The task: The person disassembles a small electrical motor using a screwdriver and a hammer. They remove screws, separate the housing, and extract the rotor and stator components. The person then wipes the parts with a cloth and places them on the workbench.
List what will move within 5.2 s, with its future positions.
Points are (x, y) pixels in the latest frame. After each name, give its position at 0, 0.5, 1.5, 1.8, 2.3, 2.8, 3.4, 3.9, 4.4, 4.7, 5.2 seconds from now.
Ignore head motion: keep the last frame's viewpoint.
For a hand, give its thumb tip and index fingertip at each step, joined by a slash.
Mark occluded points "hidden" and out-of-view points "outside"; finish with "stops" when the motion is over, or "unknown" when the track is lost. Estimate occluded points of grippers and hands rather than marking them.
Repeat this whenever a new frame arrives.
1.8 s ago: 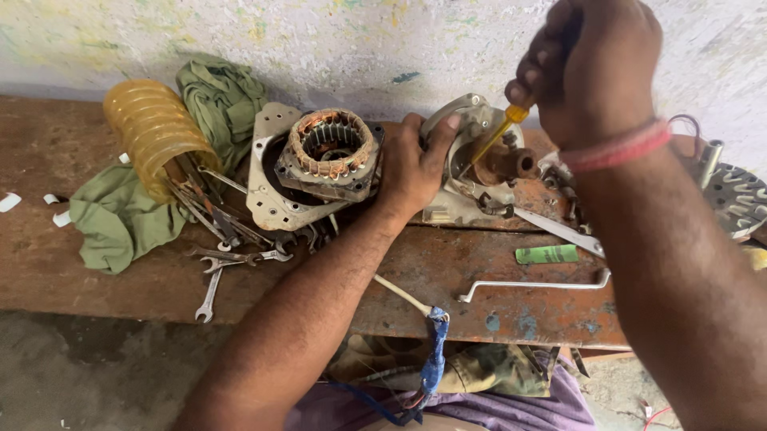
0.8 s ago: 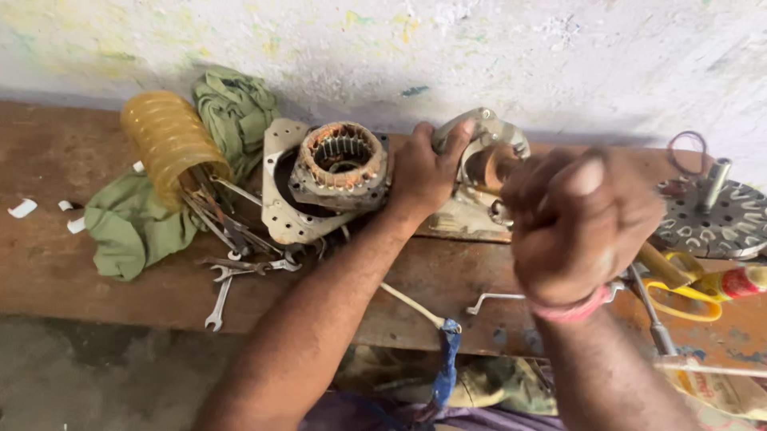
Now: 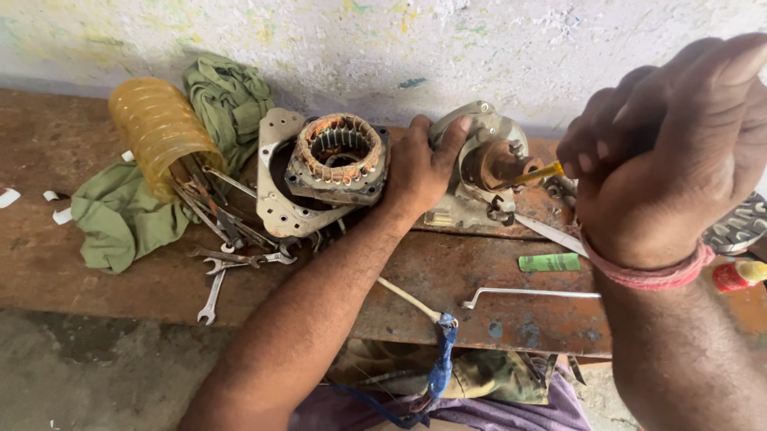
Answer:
yellow and black screwdriver: (555, 169) (528, 183) (534, 262) outside (636, 263) (622, 243) stops
metal motor housing with rusty hub: (482, 166) (481, 168) (488, 171) (491, 169) (491, 170) (485, 170) (495, 183) (504, 163) stops
left hand: (461, 125)/(445, 145) (464, 124)/(443, 145) (470, 129)/(451, 145) (474, 127)/(452, 142) (469, 128)/(451, 116) (463, 131)/(449, 127) (438, 116)/(443, 108) (516, 234)/(514, 204) (509, 214)/(509, 205) (511, 217)/(512, 205) (517, 215)/(513, 206)
right hand: (743, 90)/(642, 157) (681, 98)/(595, 169) (489, 343)/(504, 346) (672, 255)/(666, 260) (520, 282)/(515, 270) (525, 172)/(519, 178) (535, 159)/(543, 164) (553, 171)/(543, 172) (546, 180)/(541, 174) stops

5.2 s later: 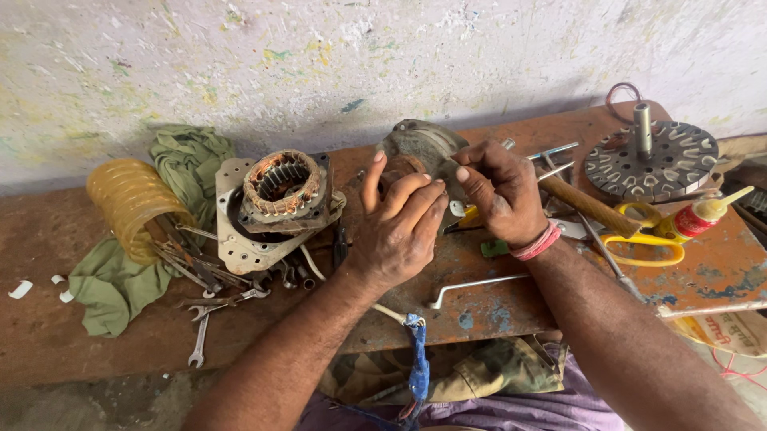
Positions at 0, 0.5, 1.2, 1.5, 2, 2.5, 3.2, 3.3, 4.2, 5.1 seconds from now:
yellow and black screwdriver: (473, 214) (473, 214) (473, 214) (473, 214) (473, 214) (473, 214) (473, 214) (473, 214) (460, 213) (487, 174)
metal motor housing with rusty hub: (419, 165) (422, 168) (414, 180) (414, 176) (432, 168) (441, 166) (432, 154) (430, 151) (426, 168) (419, 169)
left hand: (445, 207)/(440, 200) (444, 211)/(439, 205) (391, 252)/(391, 234) (398, 240)/(360, 203) (395, 246)/(377, 204) (409, 182)/(395, 140) (409, 112)/(403, 106) (396, 119)/(393, 115) (376, 135)/(384, 113) (405, 137)/(386, 140)
right hand: (461, 172)/(460, 167) (463, 171)/(460, 167) (438, 202)/(453, 155) (429, 209)/(452, 148) (462, 145)/(482, 135) (469, 132)/(483, 134) (502, 129)/(496, 130) (517, 138)/(508, 132) (484, 217)/(470, 204) (530, 156)/(530, 149)

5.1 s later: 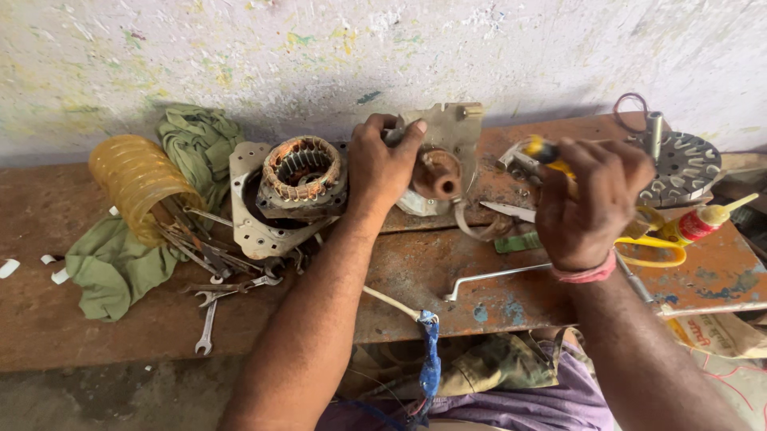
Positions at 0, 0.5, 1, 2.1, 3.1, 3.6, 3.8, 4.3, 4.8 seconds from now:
yellow and black screwdriver: (554, 159) (647, 133) (593, 119) (587, 128) (577, 153) (615, 138) (591, 145) (564, 146) (568, 167)
right hand: (555, 153)/(558, 146) (640, 140)/(750, 130) (583, 130)/(712, 112) (564, 143)/(677, 130) (587, 161)/(627, 151) (669, 124)/(612, 130) (679, 131)/(610, 152) (672, 125)/(618, 161) (640, 131)/(602, 155)

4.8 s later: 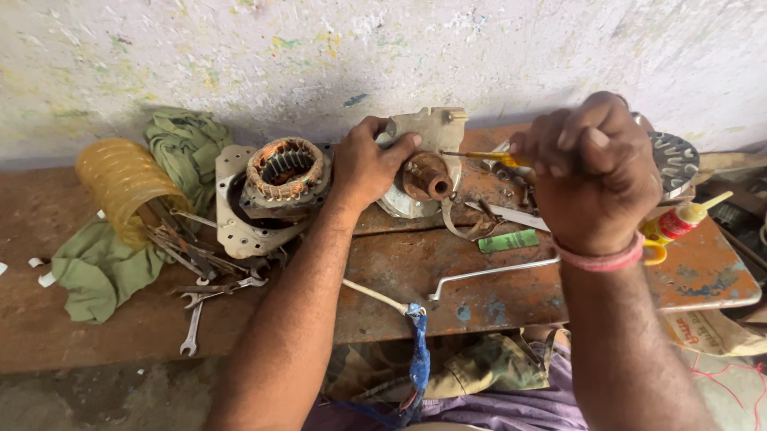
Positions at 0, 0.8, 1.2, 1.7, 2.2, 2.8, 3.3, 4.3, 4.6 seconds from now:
yellow and black screwdriver: (513, 159) (526, 150) (526, 156) (529, 146) (516, 146) stops
right hand: (602, 129)/(569, 153) (532, 157)/(527, 142) (530, 162)/(528, 157) (537, 168)/(519, 144) (516, 155)/(529, 136) (519, 162)/(557, 152) (530, 165)/(559, 155) (540, 155)/(553, 148) (519, 164)/(558, 154)

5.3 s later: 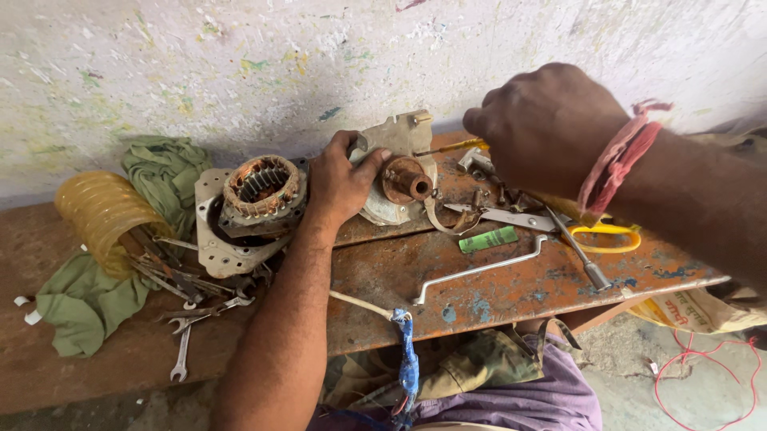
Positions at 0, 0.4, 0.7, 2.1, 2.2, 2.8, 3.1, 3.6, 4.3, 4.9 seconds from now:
yellow and black screwdriver: (481, 142) (485, 144) (484, 146) (566, 184) stops
left hand: (386, 152)/(359, 140) (386, 152)/(360, 139) (387, 152)/(360, 140) (386, 143)/(366, 130) (385, 144)/(368, 132) (385, 145)/(363, 136) (387, 145)/(365, 135) (387, 146)/(367, 135) (388, 147)/(367, 135) (381, 145)/(360, 123)
right hand: (495, 139)/(493, 132) (500, 153)/(517, 147) (497, 160)/(521, 148) (457, 181)/(461, 174) (435, 169)/(439, 165) (423, 159)/(426, 155) (425, 159)/(424, 155) (424, 158)/(425, 156) (425, 158)/(437, 157) (457, 166)/(461, 140)

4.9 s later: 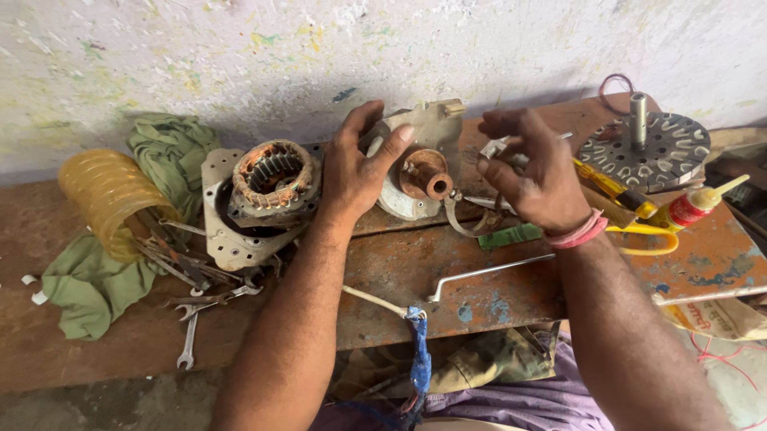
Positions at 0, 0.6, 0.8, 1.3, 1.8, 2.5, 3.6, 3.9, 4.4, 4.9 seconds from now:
metal motor housing with rusty hub: (417, 163) (421, 163) (419, 164) (415, 165) (417, 167) (426, 138) (425, 157) (437, 164) stops
left hand: (403, 132)/(380, 105) (397, 139)/(375, 136) (394, 134)/(373, 127) (393, 132)/(370, 138) (396, 134)/(378, 137) (380, 162)/(378, 133) (417, 198)/(376, 132) (429, 205)/(397, 144) (430, 217)/(408, 163) (445, 212)/(426, 184)
right hand: (484, 157)/(490, 128) (469, 162)/(474, 141) (463, 164)/(468, 140) (454, 166)/(462, 155) (470, 150)/(476, 132) (467, 91)/(480, 116) (465, 149)/(459, 120) (472, 162)/(473, 126) (477, 118)/(467, 132) (450, 94)/(462, 130)

